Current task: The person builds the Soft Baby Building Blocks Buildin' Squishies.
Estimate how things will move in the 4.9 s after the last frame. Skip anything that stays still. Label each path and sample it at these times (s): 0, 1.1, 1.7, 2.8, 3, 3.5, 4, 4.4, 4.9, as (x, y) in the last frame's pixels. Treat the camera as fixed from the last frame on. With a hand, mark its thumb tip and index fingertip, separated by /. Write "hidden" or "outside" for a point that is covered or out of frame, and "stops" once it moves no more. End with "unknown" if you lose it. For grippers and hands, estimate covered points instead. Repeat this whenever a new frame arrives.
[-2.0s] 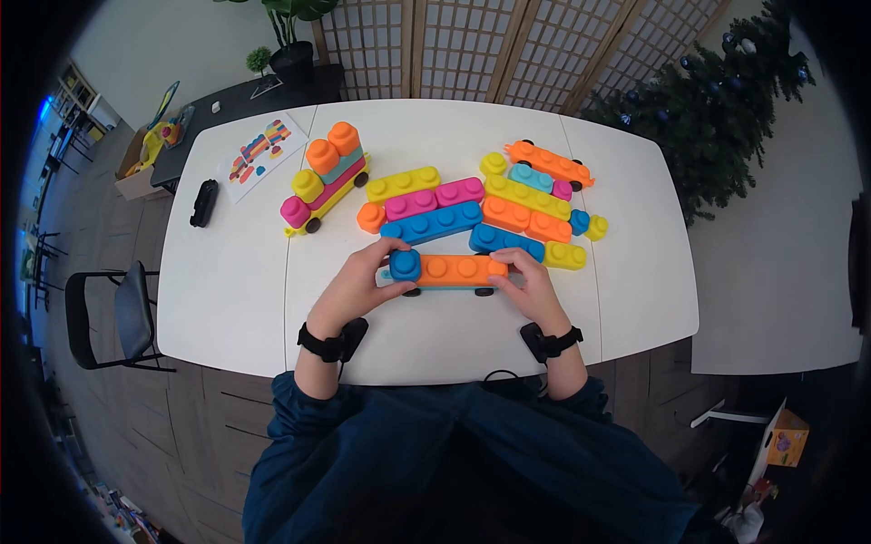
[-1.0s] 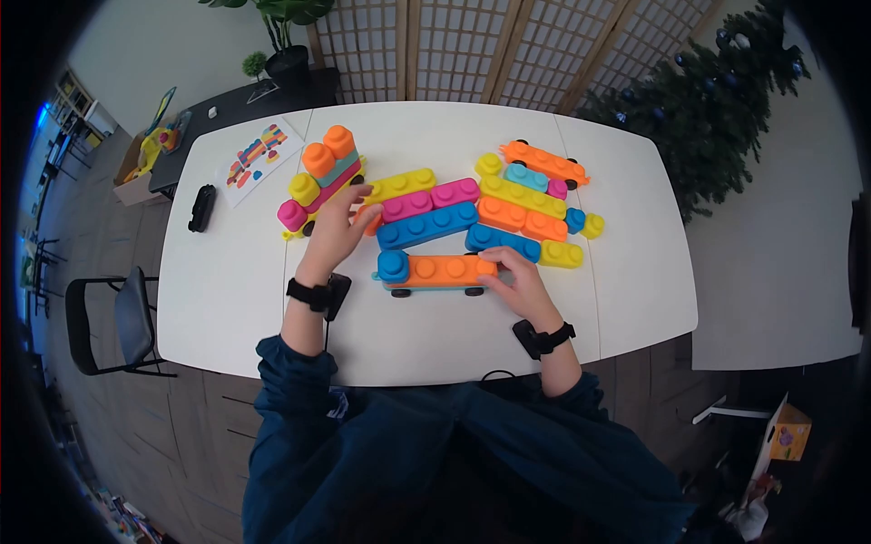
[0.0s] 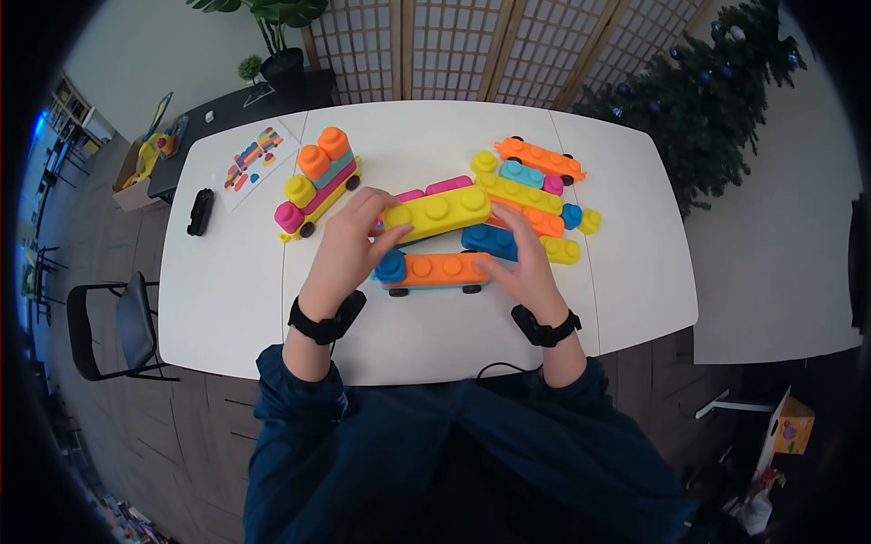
yellow three-stud block: (435, 212) (452, 264) (454, 265) (457, 264) (456, 264) (456, 264) (456, 264) (452, 264) (449, 265)
pink two-stud block: (407, 196) (407, 196) (407, 196) (401, 201) (398, 207) (407, 259) (407, 261) (399, 260) (395, 262)
left hand: (401, 223)/(393, 201) (400, 281)/(398, 245) (407, 280)/(404, 246) (389, 202)/(382, 189) (381, 201)/(376, 188) (394, 258)/(388, 236) (395, 267)/(389, 239) (402, 272)/(391, 239) (403, 272)/(390, 240)
right hand: (473, 258)/(489, 206) (467, 278)/(467, 245) (469, 278)/(470, 247) (482, 266)/(481, 239) (482, 265)/(480, 238) (479, 266)/(479, 239) (478, 266)/(479, 240) (489, 230)/(491, 199) (463, 189)/(461, 173)

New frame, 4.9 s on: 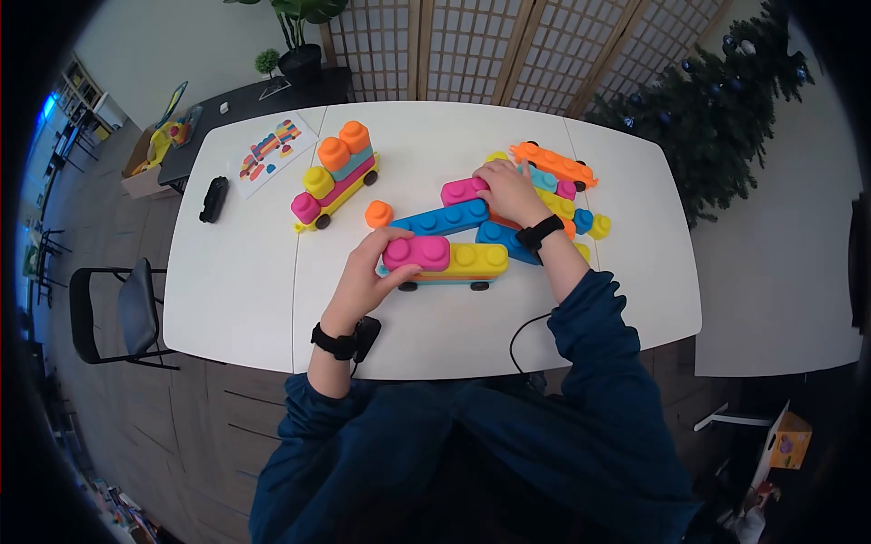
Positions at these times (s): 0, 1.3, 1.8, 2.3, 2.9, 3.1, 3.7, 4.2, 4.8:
pink two-stud block: (416, 253) (423, 252) (423, 250) (425, 251) (431, 261) (431, 261) (434, 270) stops
pink two-stud block: (464, 190) (488, 253) (490, 251) (491, 252) (492, 257) (492, 257) (491, 267) stops
long blue four-stud block: (440, 220) (440, 220) (440, 220) (440, 219) (437, 217) (453, 236) (458, 244) stops
left hand: (420, 266)/(409, 234) (426, 264)/(414, 233) (420, 261)/(413, 228) (397, 231)/(407, 213) (393, 238)/(392, 201) (404, 254)/(405, 217) (410, 268)/(412, 226) (419, 264)/(417, 219) (418, 267)/(413, 219)
right hand: (479, 189)/(477, 174) (496, 259)/(492, 238) (495, 257)/(493, 236) (496, 256)/(493, 234) (512, 242)/(519, 206) (512, 242)/(522, 202) (514, 246)/(516, 219) (517, 248)/(522, 220) (515, 251)/(517, 224)

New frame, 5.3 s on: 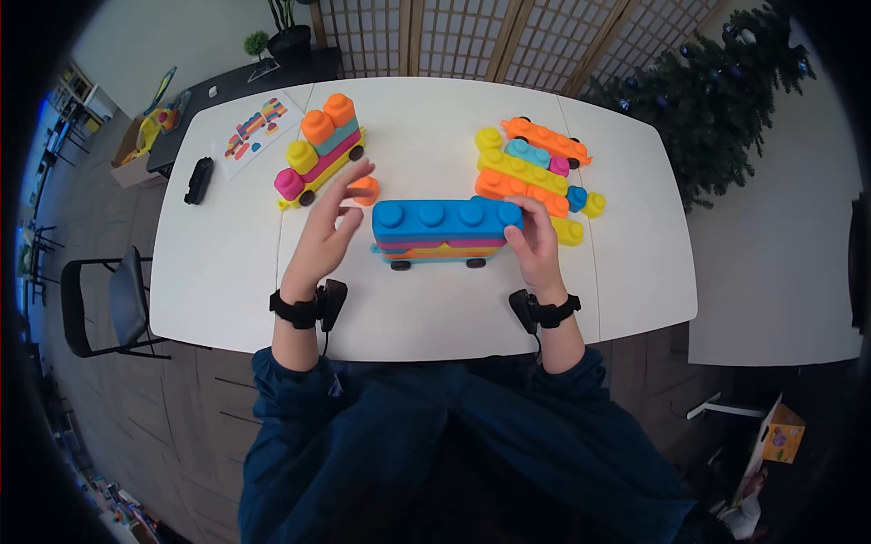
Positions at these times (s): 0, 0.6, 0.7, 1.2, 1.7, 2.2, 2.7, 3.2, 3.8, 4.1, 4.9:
teal wheeled block wagon: (437, 257) (436, 255) (436, 255) (435, 255) (435, 255) (434, 256) (430, 242) (430, 118) (438, 140) stops
yellow three-stud block: (452, 250) (453, 248) (451, 248) (450, 248) (451, 248) (449, 249) (445, 235) (446, 109) (452, 128) stops
pink two-stud block: (411, 245) (411, 242) (410, 242) (408, 242) (410, 241) (409, 242) (398, 222) (407, 96) (415, 113) stops
pink two-stud block: (475, 243) (474, 241) (474, 243) (473, 241) (473, 242) (472, 243) (465, 230) (467, 102) (471, 117) stops
long blue four-stud block: (446, 219) (447, 216) (446, 216) (446, 216) (448, 217) (444, 217) (437, 202) (442, 80) (446, 95) stops
orange single-stud block: (365, 190) (359, 179) (356, 168) (383, 200) (385, 208) (384, 210) (373, 186) (393, 61) (402, 77) stops
yellow wagon with stepped blocks: (323, 152) (323, 152) (323, 152) (323, 152) (323, 152) (323, 152) (323, 152) (323, 152) (323, 152) (323, 152) (340, 149)
left hand: (378, 212)/(368, 163) (371, 185)/(359, 156) (366, 179)/(354, 148) (386, 222)/(388, 167) (390, 231)/(394, 181) (384, 249)/(385, 198) (380, 232)/(380, 200) (390, 105)/(383, 76) (396, 123)/(390, 107) (330, 107)/(316, 83) (333, 140)/(332, 110)
right hand: (505, 225)/(507, 197) (502, 225)/(507, 196) (500, 225)/(506, 196) (501, 224)/(505, 196) (501, 224)/(506, 196) (483, 257)/(492, 222) (477, 245)/(485, 221) (470, 123)/(476, 103) (477, 143)/(480, 120) stops

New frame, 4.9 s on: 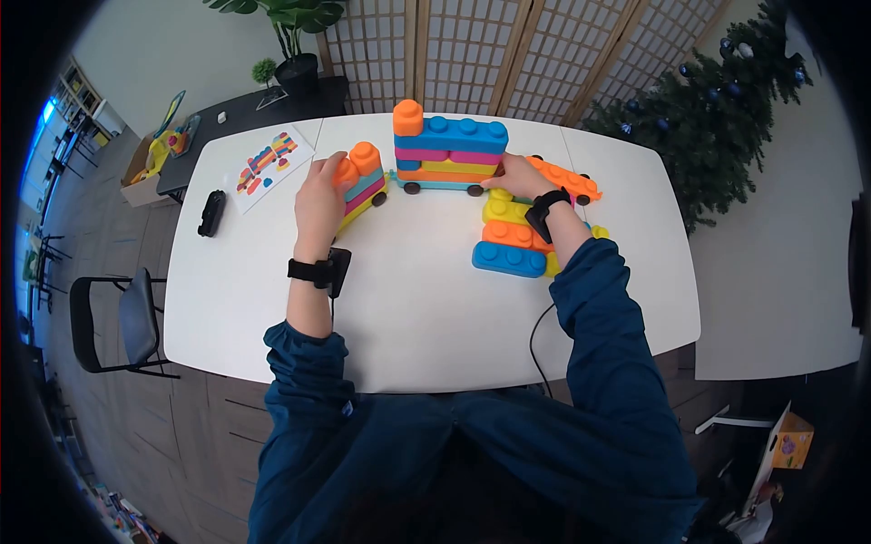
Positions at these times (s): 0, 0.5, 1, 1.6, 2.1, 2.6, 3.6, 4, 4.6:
orange wheeled wagon base: (566, 180) (566, 180) (556, 175) (581, 155) (483, 287) (449, 307) (459, 305) (460, 310) (453, 318)
blue three-stud block: (509, 258) (509, 258) (509, 258) (509, 258) (509, 258) (509, 258) (512, 269) (483, 278) (447, 300)
left hand: (345, 181)/(343, 152) (354, 184)/(345, 148) (325, 213)/(329, 172) (310, 206)/(326, 179) (373, 243)/(375, 218) (412, 312)/(419, 276) (409, 311)/(414, 275) (412, 300)/(404, 259) (414, 297)/(412, 269)
right hand: (481, 182)/(485, 158) (495, 170)/(501, 147) (569, 182)/(573, 165) (589, 183)/(595, 158) (508, 301)/(506, 262) (475, 307)/(469, 275) (531, 264)/(539, 248) (511, 264)/(522, 247) (468, 293)/(474, 272)

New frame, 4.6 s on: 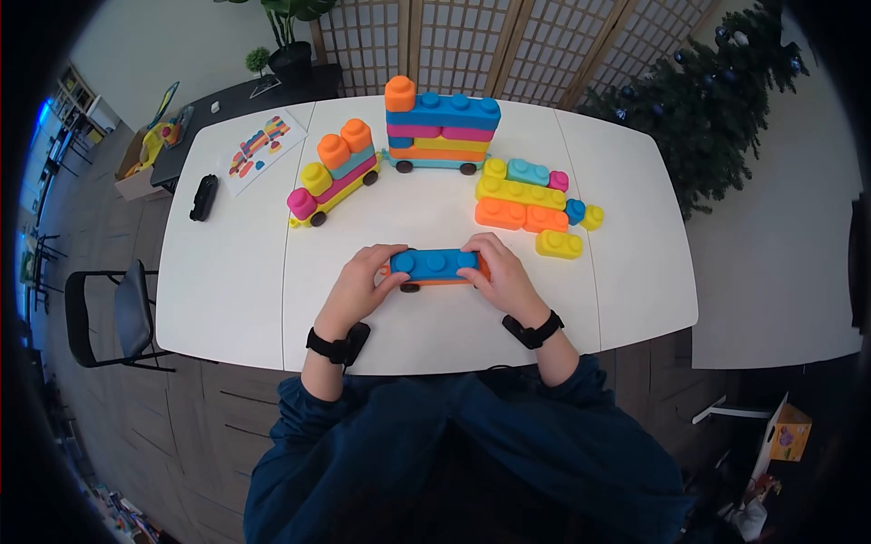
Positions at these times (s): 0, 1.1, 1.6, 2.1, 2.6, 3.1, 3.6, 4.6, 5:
yellow single-stud block: (593, 216) (593, 216) (591, 215) (591, 202) (496, 256) (488, 258) (488, 256) (497, 255) hidden
orange two-stud block: (547, 219) (547, 219) (547, 219) (547, 219) (547, 219) (547, 219) (547, 219) (548, 202) (430, 244)
left hand: (405, 274)/(403, 245) (409, 268)/(410, 245) (406, 268)/(406, 243) (406, 267)/(406, 243) (405, 268)/(406, 242) (406, 267)/(407, 242) (406, 266)/(408, 241) (414, 270)/(407, 237) (415, 274)/(401, 223)
right hand: (461, 270)/(467, 248) (550, 232)/(558, 219) (586, 217)/(592, 198) (584, 207)/(601, 183) (494, 268)/(492, 234) (482, 274)/(481, 243) (481, 273)/(480, 240) (556, 208)/(566, 195) (446, 246)/(455, 224)

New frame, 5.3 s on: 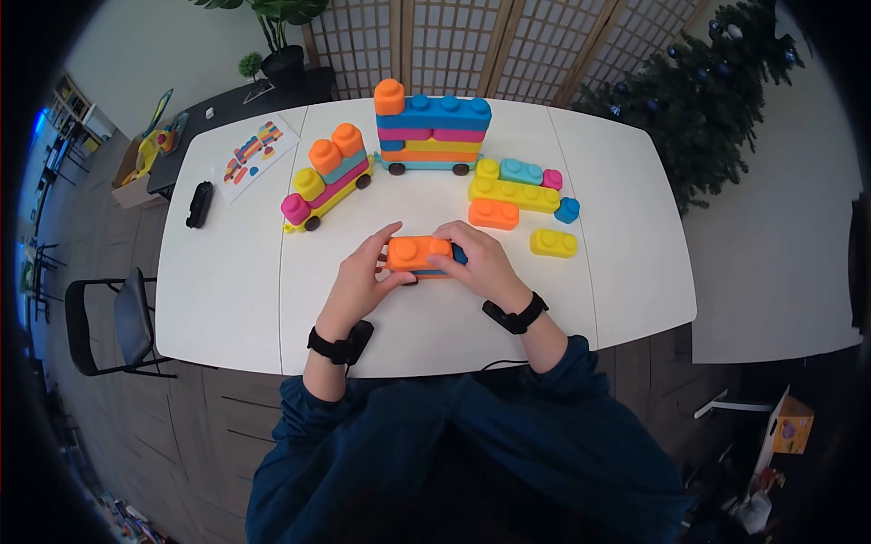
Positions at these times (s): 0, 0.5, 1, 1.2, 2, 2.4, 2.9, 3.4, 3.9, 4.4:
orange two-stud block: (494, 214) (494, 214) (494, 214) (493, 214) (476, 241) (472, 247) stops
left hand: (414, 272)/(398, 227) (408, 270)/(394, 231) (408, 257)/(401, 232) stops
right hand: (430, 256)/(439, 235) (422, 258)/(432, 235) (500, 207)/(509, 190) (512, 209)/(519, 196) (489, 239)/(496, 221) (481, 250)/(492, 233) (475, 249)/(488, 232) (476, 250)/(486, 231) (477, 250)/(487, 231) (486, 244)/(493, 222)

